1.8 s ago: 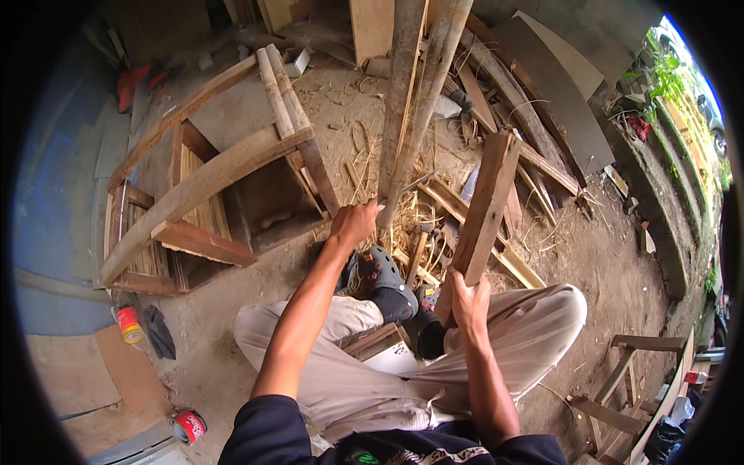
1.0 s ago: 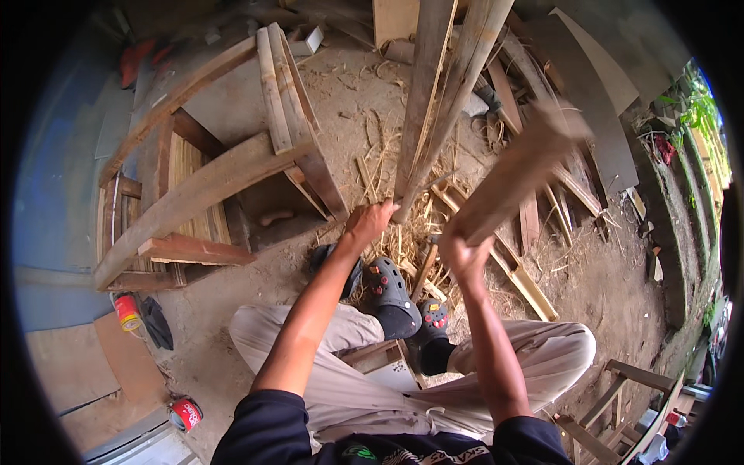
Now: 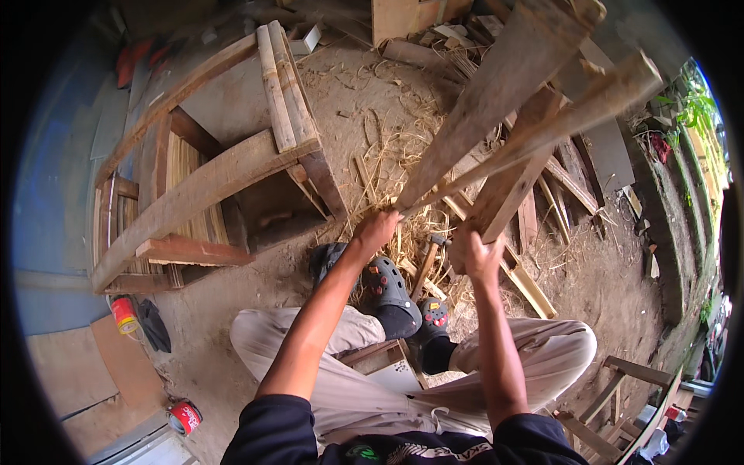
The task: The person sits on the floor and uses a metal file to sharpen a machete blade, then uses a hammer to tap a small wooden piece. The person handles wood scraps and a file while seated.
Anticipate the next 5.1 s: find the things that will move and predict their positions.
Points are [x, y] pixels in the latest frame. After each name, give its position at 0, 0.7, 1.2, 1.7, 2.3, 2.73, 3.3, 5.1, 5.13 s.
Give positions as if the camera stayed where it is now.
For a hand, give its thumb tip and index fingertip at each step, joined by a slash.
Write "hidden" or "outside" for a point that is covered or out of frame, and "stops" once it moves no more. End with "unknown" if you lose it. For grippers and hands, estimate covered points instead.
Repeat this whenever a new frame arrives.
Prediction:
thick brown wooden block: [509, 180] [448, 217] [450, 210] [456, 201] [514, 172] [525, 180] [537, 192] [444, 231] [444, 231]
wide split bamboo pole: [482, 105] [457, 84] [457, 82] [454, 91] [485, 94] [494, 101] [501, 101] [471, 98] [465, 94]
thin bamboo strip: [541, 136] [499, 90] [497, 90] [493, 95] [525, 105] [538, 112] [544, 116] [515, 105] [506, 98]
right hand: [466, 238]/[463, 230] [440, 242]/[443, 248] [441, 241]/[443, 240] [444, 236]/[444, 238] [472, 224]/[472, 219] [486, 221]/[480, 218] [480, 226]/[476, 220] [439, 256]/[436, 267] [437, 255]/[436, 266]

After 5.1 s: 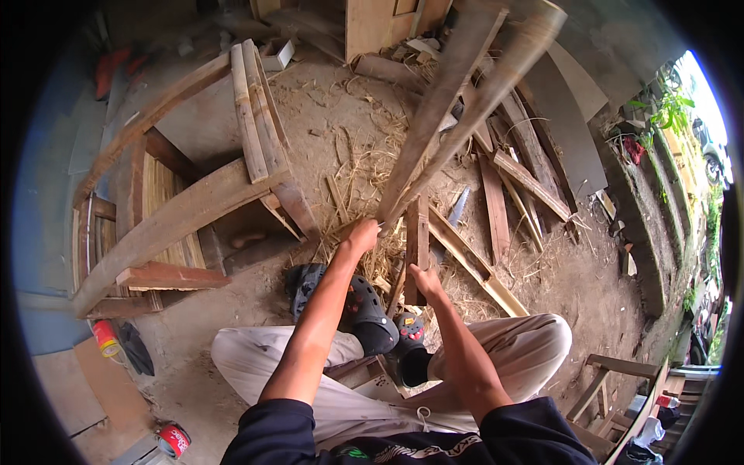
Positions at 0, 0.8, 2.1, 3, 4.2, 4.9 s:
thick brown wooden block: [416, 244] [435, 240] [438, 263] [507, 162] [441, 210] [461, 177]
wide split bamboo pole: [436, 107] [375, 137] [371, 144] [374, 138] [372, 123] [383, 116]
thin bamboo strip: [477, 110] [417, 109] [404, 129] [387, 93] [401, 105] [408, 114]
left hand: [378, 231]/[373, 229] [390, 91]/[374, 84] [374, 54]/[367, 63] [397, 49]/[363, 57] [361, 41]/[359, 49] [340, 10]/[395, 50]
right hand: [411, 267]/[411, 278] [418, 253]/[447, 252] [433, 205]/[462, 193] [435, 223]/[440, 213] [405, 249]/[403, 253] [409, 248]/[416, 238]

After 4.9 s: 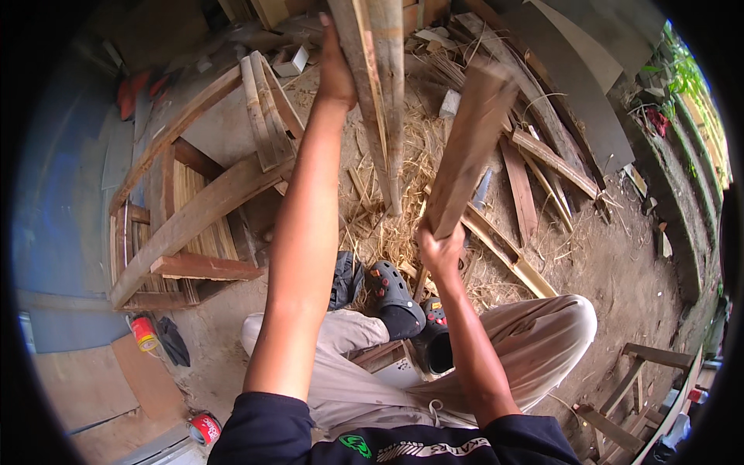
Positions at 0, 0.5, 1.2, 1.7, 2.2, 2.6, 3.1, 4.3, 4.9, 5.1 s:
thick brown wooden block: [467, 157] [474, 169] [417, 233] [425, 221] [398, 230] [390, 235] [407, 241] [413, 222] [442, 162] [419, 230]
wide split bamboo pole: [370, 105] [370, 107] [359, 114] [369, 94] [361, 96] [366, 99] [385, 107] [383, 119] [389, 127] [380, 119]
thin bamboo strip: [393, 99] [393, 106] [369, 108] [396, 85] [388, 91] [387, 98] [412, 105] [400, 120] [412, 122] [404, 111]
steel machete: hidden [375, 210] [366, 212] [361, 217] hidden hidden hidden hidden hidden hidden
left hand: [311, 19]/[372, 44] [349, 22]/[374, 50] [344, 34]/[353, 63] [333, 18]/[378, 22] [328, 30]/[368, 34] [337, 32]/[372, 40] [357, 11]/[391, 15] [354, 26]/[362, 55] [362, 20]/[394, 35] [349, 20]/[383, 40]
right hand: [424, 233]/[432, 223] [432, 239]/[433, 233] [414, 272]/[416, 277] [414, 277]/[419, 268] [412, 272]/[425, 264] [416, 277]/[429, 268] [438, 279]/[450, 272] [412, 266]/[426, 260] [423, 239]/[430, 227] [423, 262]/[430, 250]

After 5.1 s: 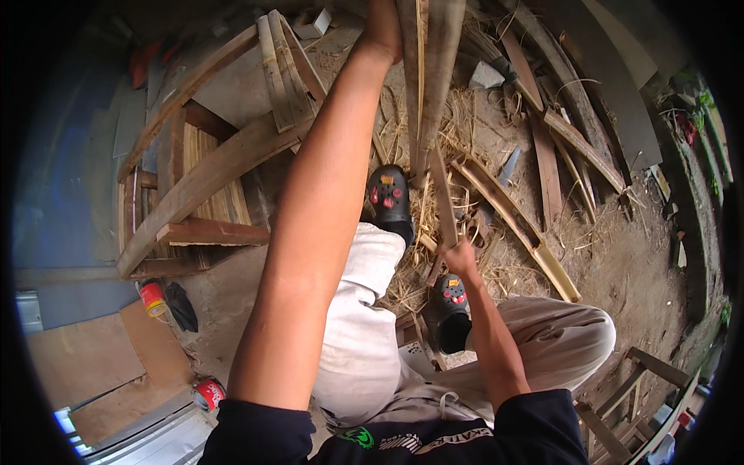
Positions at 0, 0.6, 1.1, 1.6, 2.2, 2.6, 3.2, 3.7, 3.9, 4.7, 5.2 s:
thick brown wooden block: [443, 203] [455, 169] [454, 174] [445, 208] [465, 175] [449, 209] [454, 200] [457, 206] stops
wide split bamboo pole: [412, 81] [417, 90] [403, 93] [433, 70] [428, 95] [431, 73] [419, 64] [428, 60] [423, 65] [429, 75] [463, 101]
thin bamboo strip: [438, 76] [434, 86] [417, 91] [461, 65] [452, 93] [470, 71] [475, 80] [489, 102] [552, 189] [585, 234] [549, 223]
left hand: outside outside outside/[394, 2] outside outside outside/[441, 2] outside/[432, 4] outside/[440, 11] outside/[429, 9] outside [389, 193]/[382, 183]
right hand: [445, 237]/[452, 225] [445, 224]/[450, 216] [445, 225]/[450, 224] [446, 221]/[447, 235] [456, 216]/[452, 226] [450, 230]/[448, 247] [456, 231]/[463, 249] [430, 144]/[444, 142] [478, 166]/[478, 192] [636, 242]/[626, 250] [640, 276]/[626, 290]

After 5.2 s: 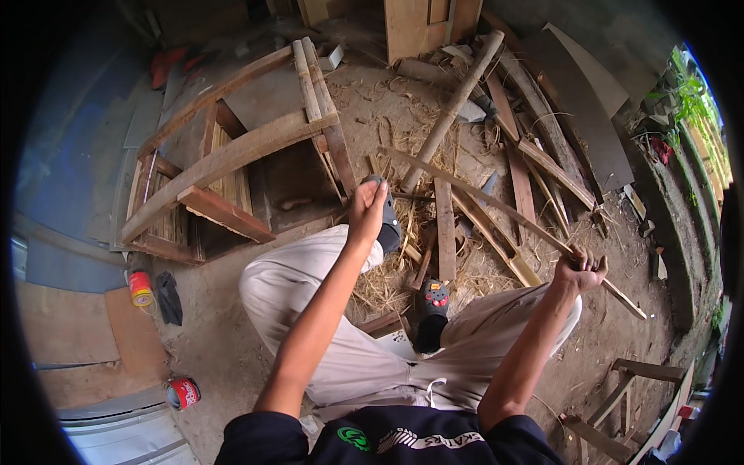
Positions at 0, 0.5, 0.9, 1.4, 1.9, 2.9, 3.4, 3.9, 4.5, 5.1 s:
thin bamboo strip: [517, 216] [408, 225] [293, 250] [233, 235] [227, 224] [156, 212] [185, 221] [182, 225] [158, 244] [156, 268]
steel machete: [413, 196] [413, 196] [413, 196] [408, 199] [404, 208] [283, 195] [149, 177] [142, 185] [240, 229] [227, 252]
left hand: [384, 182]/[378, 180] [289, 224]/[318, 212] [183, 275]/[201, 270] [151, 261]/[169, 255] [156, 247]/[176, 220] [127, 213]/[141, 197] [165, 215]/[172, 202] [164, 222]/[166, 210] [110, 218]/[107, 208] [106, 279]/[103, 266]
right hand: [606, 253]/[594, 266] [531, 211]/[521, 219] [429, 208]/[396, 220] [402, 194]/[398, 206] [407, 198]/[403, 205] [314, 251]/[313, 243] [197, 236]/[188, 209] [203, 237]/[195, 218] [261, 246]/[260, 232] [266, 278]/[268, 270]

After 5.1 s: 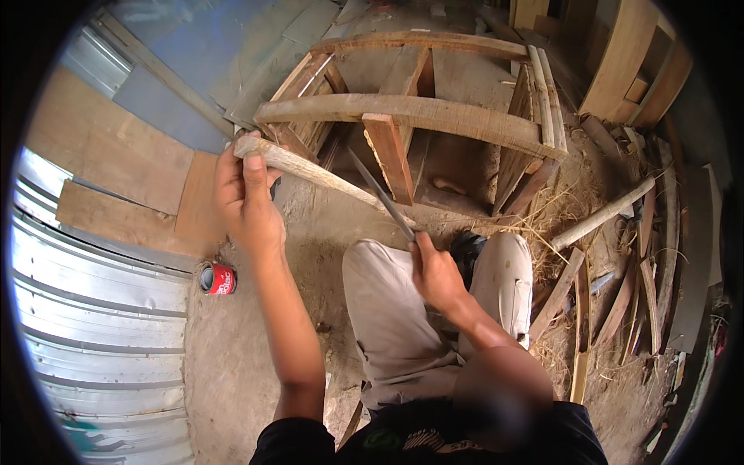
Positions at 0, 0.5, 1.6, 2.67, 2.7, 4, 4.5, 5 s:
thin bamboo strip: [331, 183] [336, 251] [327, 274] [313, 253] [311, 254] [325, 208] [383, 157] [423, 163]
steel machete: [386, 200] [284, 224] [353, 235] [391, 238] [392, 232] [438, 232] [458, 219] [457, 207]
left hand: [252, 155]/[250, 137] [278, 276]/[269, 242] [265, 315]/[256, 282] [220, 275]/[220, 258] [221, 275]/[221, 257] [206, 214]/[220, 175] [281, 142]/[310, 107] [299, 120]/[340, 102]
right hand: [415, 251]/[420, 245] [368, 299]/[366, 269] [392, 287]/[398, 281] [407, 269]/[415, 267] [407, 268]/[414, 265] [445, 253]/[449, 256] [457, 238]/[460, 238] [454, 230]/[451, 238]

